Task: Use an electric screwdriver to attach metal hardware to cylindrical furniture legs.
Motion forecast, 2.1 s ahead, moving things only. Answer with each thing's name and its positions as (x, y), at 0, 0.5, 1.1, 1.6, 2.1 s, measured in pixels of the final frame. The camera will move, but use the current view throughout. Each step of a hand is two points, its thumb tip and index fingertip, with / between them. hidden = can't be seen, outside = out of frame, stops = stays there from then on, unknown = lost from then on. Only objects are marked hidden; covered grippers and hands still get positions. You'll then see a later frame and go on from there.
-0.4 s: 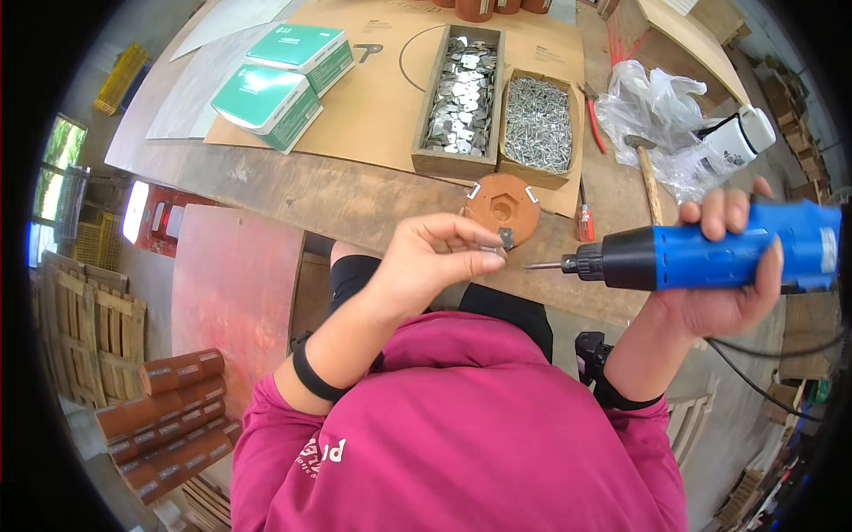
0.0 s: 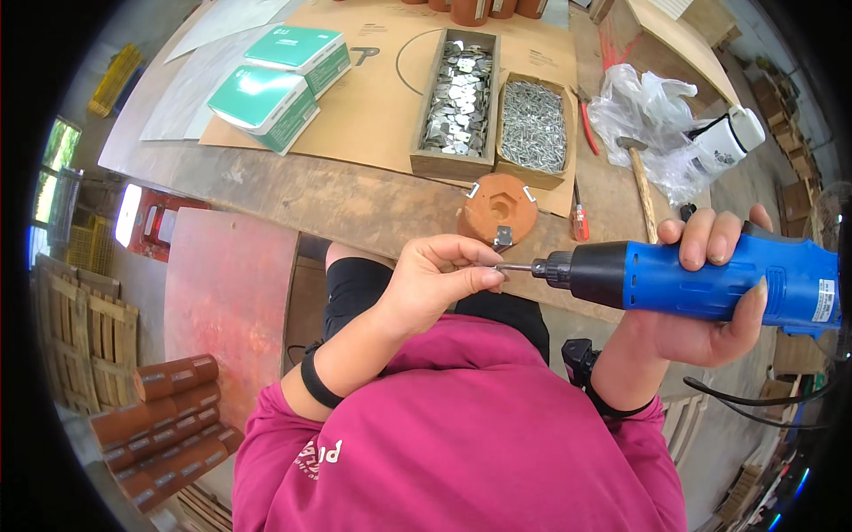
blue electric screwdriver: (692, 279) (691, 246) (672, 166) (651, 142) (639, 130)
small silver screw: (491, 267) (509, 258) hidden hidden hidden
left hand: (490, 276)/(496, 261) (504, 265)/(509, 253) (498, 251)/(513, 224) (510, 260)/(508, 205) (520, 258)/(506, 215)
right hand: (762, 305)/(754, 196) (741, 258)/(730, 139) (612, 153)/(642, 81) (578, 140)/(617, 78) (555, 138)/(602, 71)

